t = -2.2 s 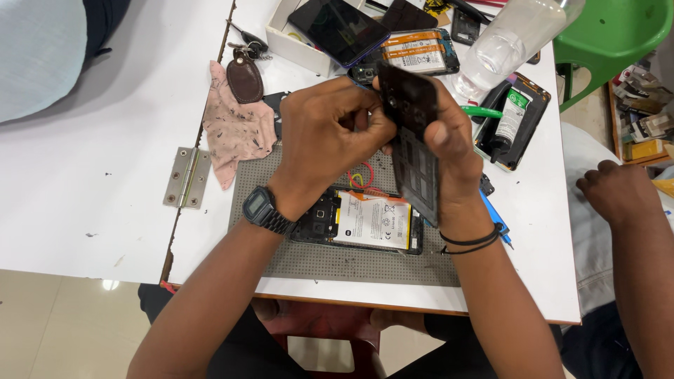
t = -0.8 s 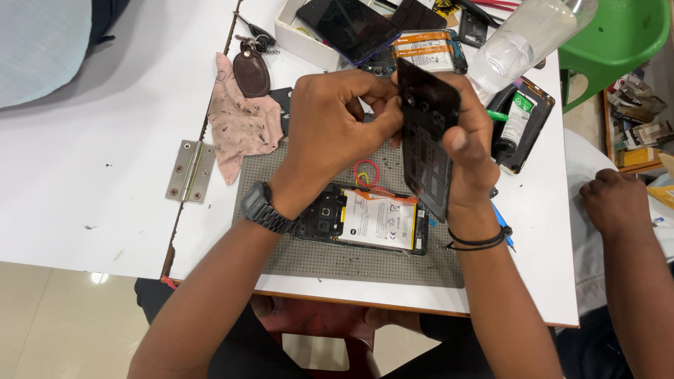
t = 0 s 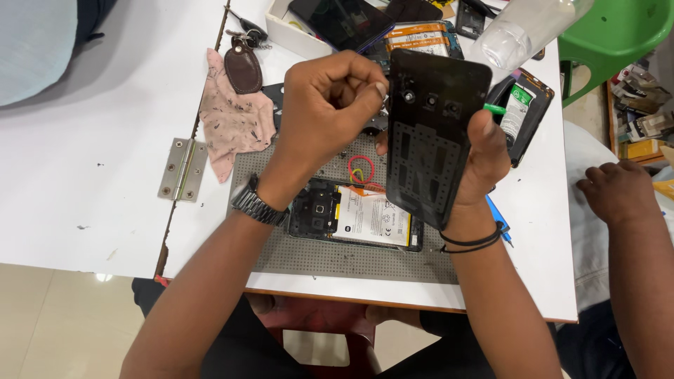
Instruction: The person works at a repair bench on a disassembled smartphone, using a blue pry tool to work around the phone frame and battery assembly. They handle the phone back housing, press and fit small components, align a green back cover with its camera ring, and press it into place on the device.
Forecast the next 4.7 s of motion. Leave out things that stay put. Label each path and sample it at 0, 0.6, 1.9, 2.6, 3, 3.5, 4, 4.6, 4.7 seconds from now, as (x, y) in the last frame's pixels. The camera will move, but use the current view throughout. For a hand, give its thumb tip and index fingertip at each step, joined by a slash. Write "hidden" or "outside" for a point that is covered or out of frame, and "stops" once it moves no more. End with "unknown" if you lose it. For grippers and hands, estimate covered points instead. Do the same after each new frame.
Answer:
green and black phone back cover: (432, 137) (419, 135) (413, 115) (337, 53) (318, 54) (325, 63) (345, 53) (340, 59) (341, 61)
left hand: (380, 86)/(382, 92) (380, 102)/(376, 109) (381, 75)/(374, 92) (294, 19)/(362, 26) (263, 19)/(335, 29) (276, 17)/(335, 35) (338, 22)/(354, 26) (317, 23)/(362, 29) (314, 23)/(369, 32)
right hand: (494, 118)/(412, 92) (464, 112)/(404, 93) (482, 78)/(428, 73) (372, 125)/(360, 148) (358, 136)/(396, 105) (358, 143)/(366, 133) (364, 145)/(364, 139) (353, 139)/(357, 139) (345, 145)/(357, 147)

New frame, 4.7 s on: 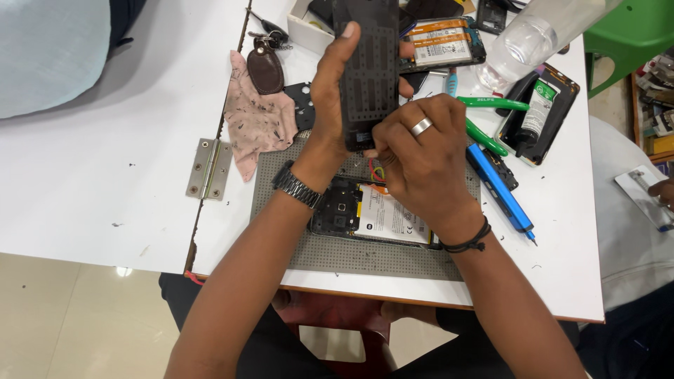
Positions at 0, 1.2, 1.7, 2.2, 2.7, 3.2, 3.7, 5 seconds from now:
green and black phone back cover: (368, 61) (363, 58) (356, 55) (367, 64) (362, 59) (367, 66) (367, 63) (348, 56)
left hand: (343, 24)/(396, 31) (329, 29)/(391, 37) (321, 24)/(382, 24) (339, 32)/(393, 38) (333, 24)/(387, 26) (352, 30)/(379, 34) (339, 27)/(395, 32) (303, 28)/(380, 27)
right hand: (372, 144)/(384, 146) (372, 150)/(394, 150) (371, 155)/(385, 138) (376, 143)/(382, 142) (367, 146)/(381, 133) (371, 148)/(381, 145) (374, 153)/(395, 147) (395, 133)/(406, 132)

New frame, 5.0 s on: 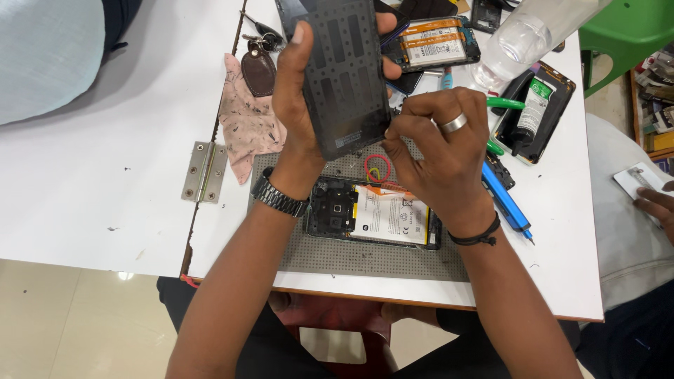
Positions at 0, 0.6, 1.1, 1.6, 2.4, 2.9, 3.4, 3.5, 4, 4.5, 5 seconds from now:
green and black phone back cover: (337, 58) (363, 62) (377, 55) (335, 45) (321, 65) (269, 38) (309, 58) (307, 60) (308, 63) (301, 62) (310, 64)
left hand: (291, 30)/(369, 28) (359, 65)/(371, 28) (385, 73)/(381, 17) (309, 53)/(352, 14) (274, 43)/(338, 43) (203, 22)/outside (260, 65)/(359, 18) (255, 60)/(356, 12) (265, 70)/(354, 14) (257, 72)/(349, 24) (272, 78)/(356, 34)
right hand: (387, 134)/(397, 133) (403, 131)/(395, 129) (393, 138)/(393, 139) (380, 126)/(386, 113) (373, 145)/(378, 144) (347, 166)/(356, 164) (362, 147)/(353, 148) (362, 149)/(352, 145) (357, 152)/(350, 155) (362, 154)/(361, 155) (369, 147)/(367, 147)

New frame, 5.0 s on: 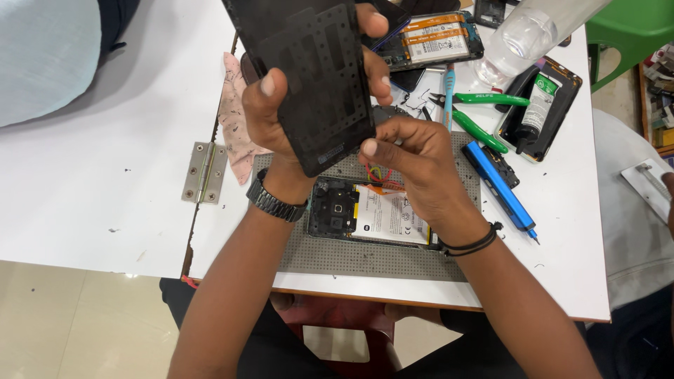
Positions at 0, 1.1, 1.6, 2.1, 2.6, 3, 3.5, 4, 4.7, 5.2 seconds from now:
green and black phone back cover: (307, 63) (289, 50) (329, 49) (393, 38) (374, 49) (350, 59) (341, 57) stops
left hand: (268, 79)/(354, 32) (232, 44)/(320, 8) (345, 33)/outside (348, 28)/outside (304, 29)/(363, 10) (293, 28)/(385, 17) (280, 39)/(367, 20) (281, 47)/(368, 28) stops
right hand: (370, 147)/(368, 147) (400, 114)/(398, 99) (405, 106)/(398, 84) (429, 88)/(419, 77) (407, 104)/(397, 96) (398, 100)/(403, 92) (349, 161)/(368, 148) (357, 154)/(373, 150) (355, 156)/(365, 152) (359, 153)/(365, 153)

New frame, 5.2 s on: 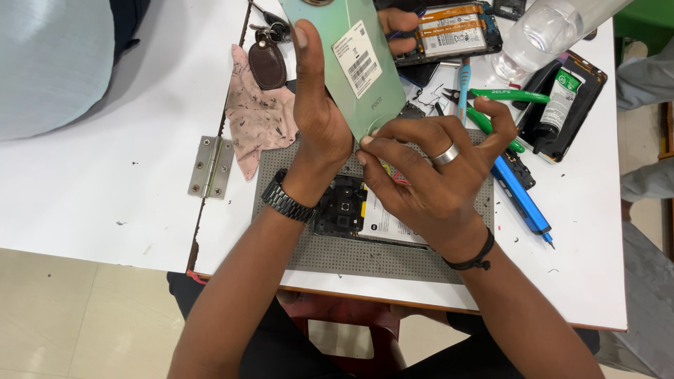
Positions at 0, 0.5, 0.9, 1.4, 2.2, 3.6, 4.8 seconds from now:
green and black phone back cover: (347, 51) (343, 42) (364, 31) (373, 29) (494, 127) (310, 10) (303, 7)
left hand: (290, 42)/(380, 21) (332, 44)/(315, 1) (390, 43)/outside (374, 31)/(299, 3) (458, 156)/(440, 156) (342, 33)/(267, 33) (342, 46)/(254, 53)
right hand: (367, 152)/(374, 153) (399, 128)/(406, 126) (440, 97)/(440, 89) (450, 80)/(456, 74) (456, 99)/(447, 87) (421, 117)/(413, 118) (539, 81)/(520, 103)

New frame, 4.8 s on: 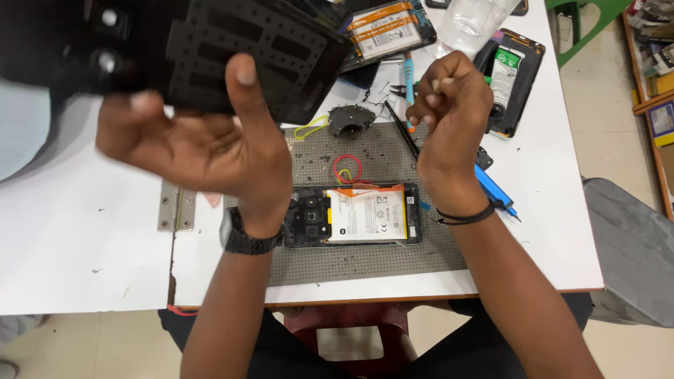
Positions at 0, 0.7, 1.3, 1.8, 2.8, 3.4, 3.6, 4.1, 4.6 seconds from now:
green and black phone back cover: (195, 47) (309, 110) (409, 149) (225, 2) (256, 18) (262, 20) (263, 19) (268, 20) (323, 35)
left hand: (242, 75)/(160, 96) (348, 112)/(295, 148) (382, 171)/(356, 188) (251, 45)/(189, 38) (265, 41)/(212, 28) (270, 43)/(217, 27) (269, 42)/(218, 27) (276, 44)/(226, 29) (335, 68)/(290, 39)
right hand: (452, 70)/(440, 93) (365, 103)/(361, 101) (384, 97)/(380, 105) (387, 78)/(371, 76) (399, 79)/(382, 65) (378, 80)/(367, 69) (372, 84)/(363, 70) (378, 82)/(375, 90) (341, 122)/(387, 33)

